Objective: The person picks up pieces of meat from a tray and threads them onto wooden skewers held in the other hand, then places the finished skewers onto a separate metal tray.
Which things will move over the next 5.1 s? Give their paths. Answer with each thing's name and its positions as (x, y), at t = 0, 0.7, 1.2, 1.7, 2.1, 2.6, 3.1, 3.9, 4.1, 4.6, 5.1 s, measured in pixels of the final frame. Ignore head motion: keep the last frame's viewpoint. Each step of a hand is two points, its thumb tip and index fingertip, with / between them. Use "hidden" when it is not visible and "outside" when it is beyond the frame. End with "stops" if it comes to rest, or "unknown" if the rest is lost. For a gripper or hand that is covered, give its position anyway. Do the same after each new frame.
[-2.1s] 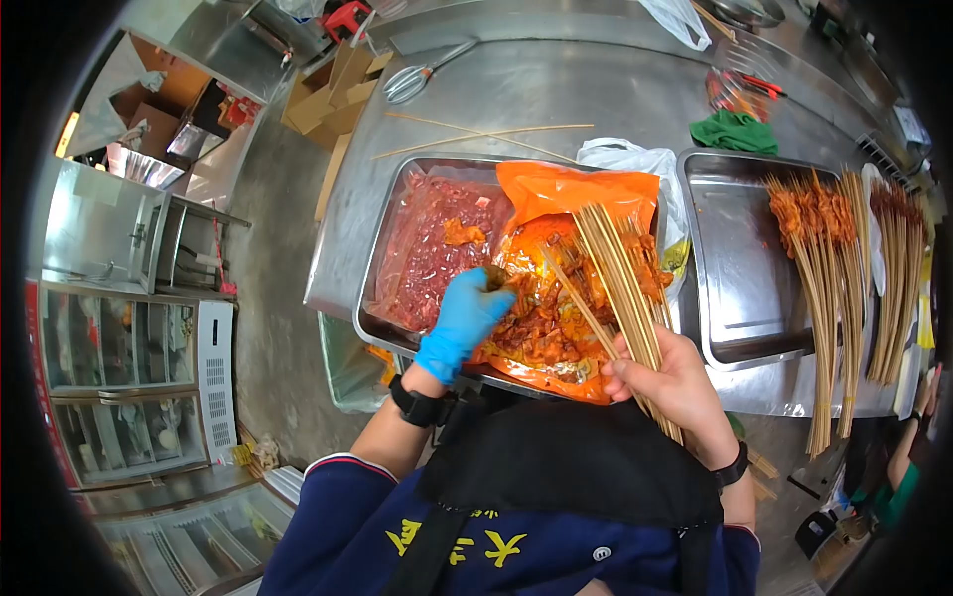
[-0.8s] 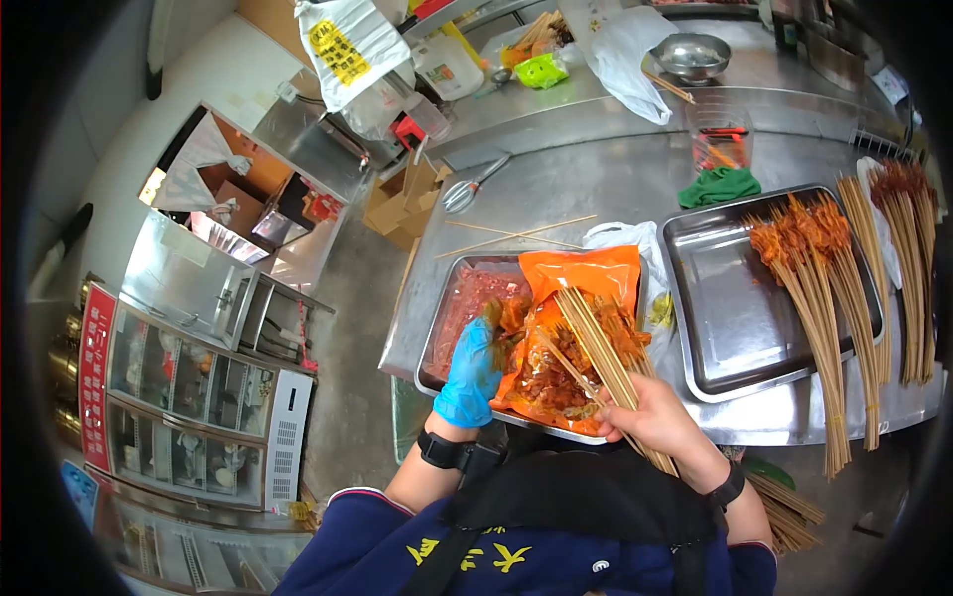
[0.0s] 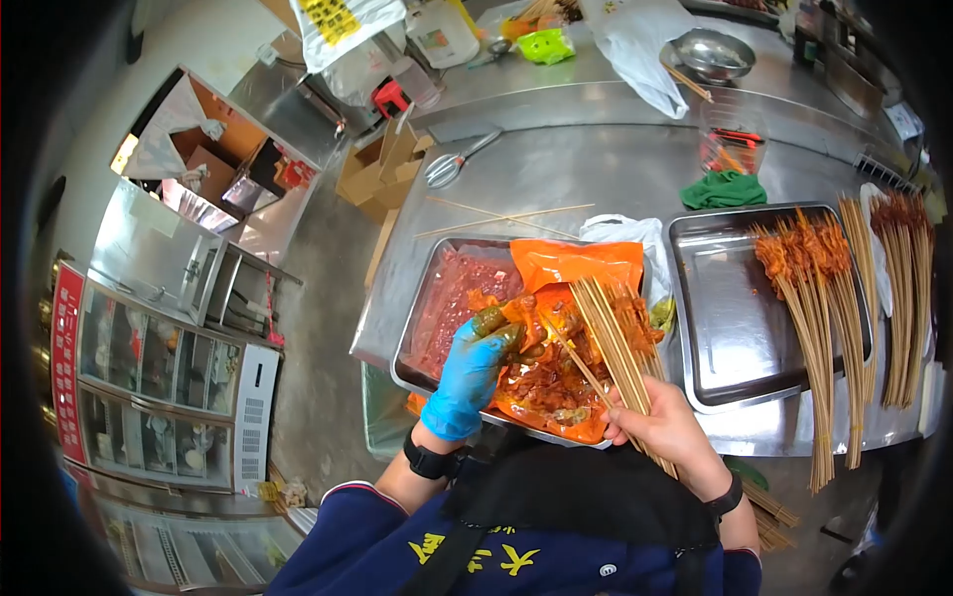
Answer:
bundle of wooden skewers: (618, 358) (594, 343) (594, 341) (594, 340) (595, 338) (594, 342) (595, 340) stops
orange marinated meat piece: (515, 311) (516, 299) (511, 301) (504, 297) (519, 309) (528, 316) (528, 318) (532, 311) (542, 313) stops
left hand: (512, 329)/(520, 308) (508, 317)/(519, 296) (507, 322)/(521, 299) (495, 304)/(500, 288) (516, 319)/(519, 302) (505, 310)/(511, 295) (528, 346)/(533, 317) (524, 313)/(530, 294) (528, 320)/(537, 301) (537, 325)/(542, 296) (514, 301)/(537, 289)
right hand: (613, 411)/(611, 400) (590, 396)/(589, 387) (588, 394)/(589, 383) stops

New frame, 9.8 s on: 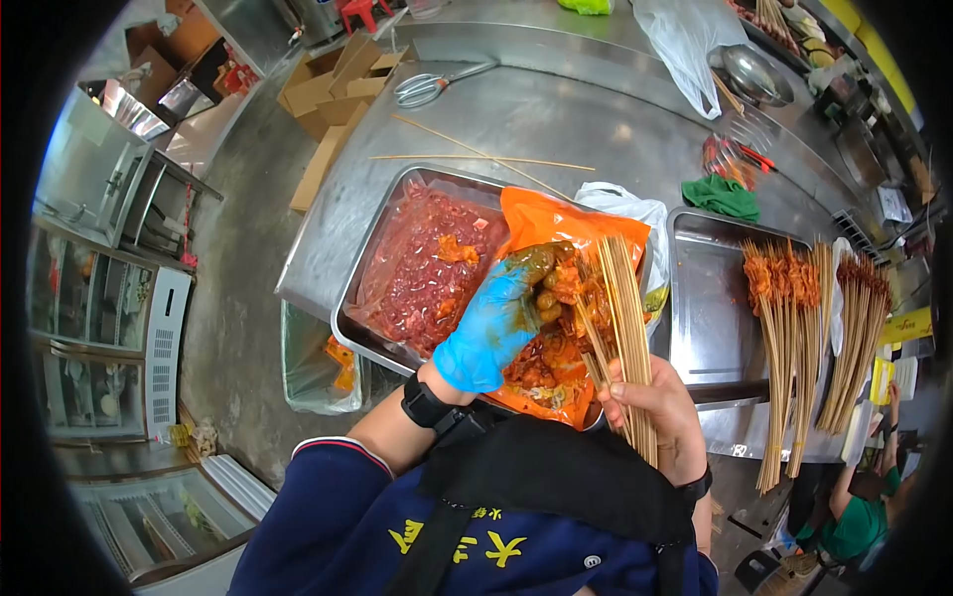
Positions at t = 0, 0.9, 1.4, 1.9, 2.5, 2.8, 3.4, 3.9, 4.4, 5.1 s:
orange marinated meat piece: (566, 283) (580, 291) (587, 305) (577, 307) (580, 306) (576, 301) (586, 309) (592, 317) (586, 313) (581, 314)
left hand: (537, 266)/(560, 248) (553, 276)/(579, 273) (573, 289)/(587, 289) (564, 288)/(582, 293) (563, 286)/(582, 290) (548, 277)/(575, 271) (569, 298)/(598, 303) (571, 307)/(590, 319) (557, 296)/(565, 323) (506, 330)/(513, 317)

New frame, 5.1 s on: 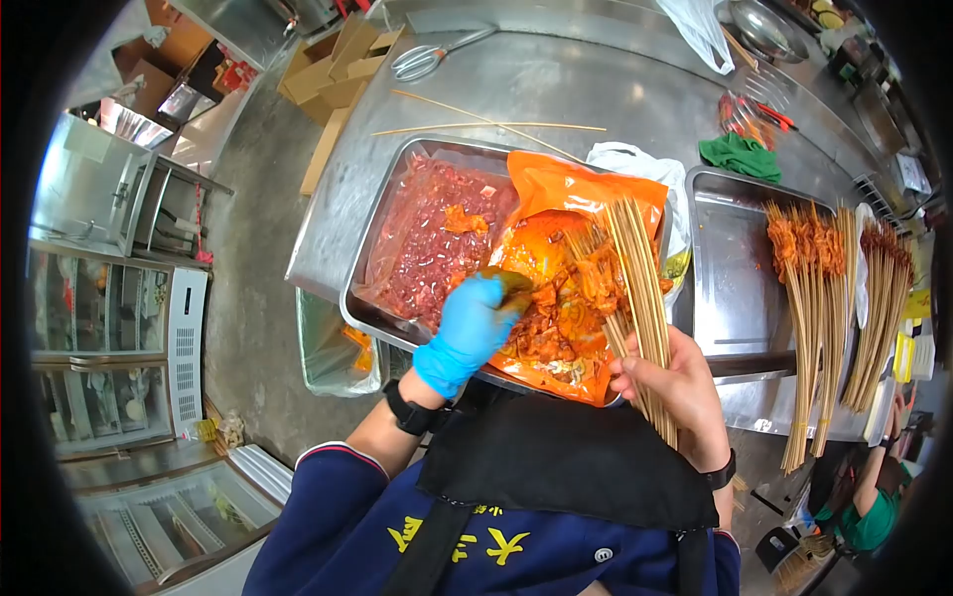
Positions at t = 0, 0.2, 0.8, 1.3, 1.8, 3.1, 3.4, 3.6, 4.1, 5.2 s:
orange marinated meat piece: hidden hidden hidden (506, 313) (512, 309) (531, 224) (528, 228) (529, 227) (533, 226) (565, 259)
left hand: (519, 301)/(525, 288) (539, 299)/(543, 285) (495, 248)/(506, 237) (501, 322)/(501, 310) (508, 331)/(506, 323) (525, 236)/(544, 217) (527, 238)/(543, 222) (529, 238)/(546, 224) (526, 232)/(550, 222) (548, 237)/(567, 224)

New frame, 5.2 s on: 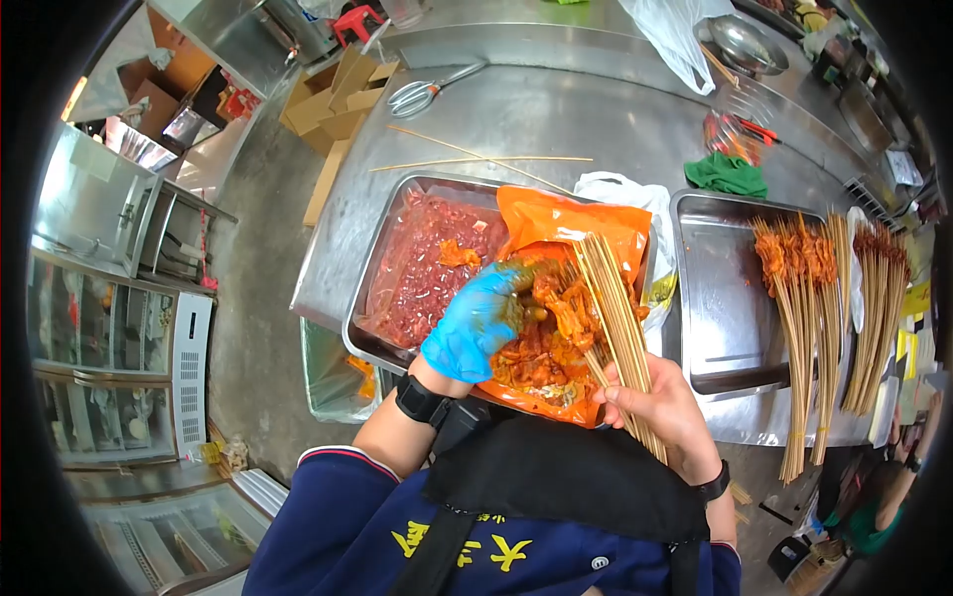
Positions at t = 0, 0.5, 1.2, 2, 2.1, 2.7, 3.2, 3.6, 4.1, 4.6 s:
orange marinated meat piece: (548, 289) (547, 276) (579, 305) (568, 299) (569, 303) (569, 305) (581, 301) hidden hidden hidden
left hand: (532, 269)/(550, 256) (515, 268)/(537, 247) (554, 308)/(570, 295) (549, 297)/(569, 282) (547, 297)/(567, 285) (546, 294)/(563, 282) (539, 266)/(550, 252) (522, 328)/(531, 313) (565, 310)/(580, 296) (547, 302)/(569, 293)

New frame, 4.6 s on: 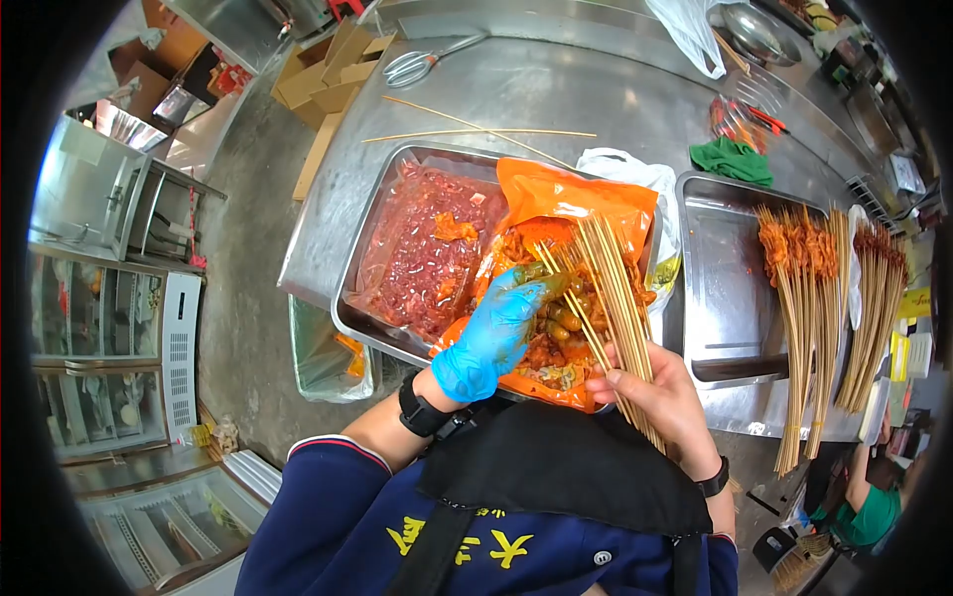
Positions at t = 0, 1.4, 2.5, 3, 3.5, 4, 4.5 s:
orange marinated meat piece: hidden (518, 306) (511, 283) (515, 281) (510, 254) (526, 264) (530, 255)
left hand: (552, 281)/(574, 272) (519, 301)/(521, 296) (481, 268)/(497, 252) (516, 276)/(525, 261) (494, 258)/(512, 241) (501, 256)/(511, 230) (526, 255)/(541, 237)

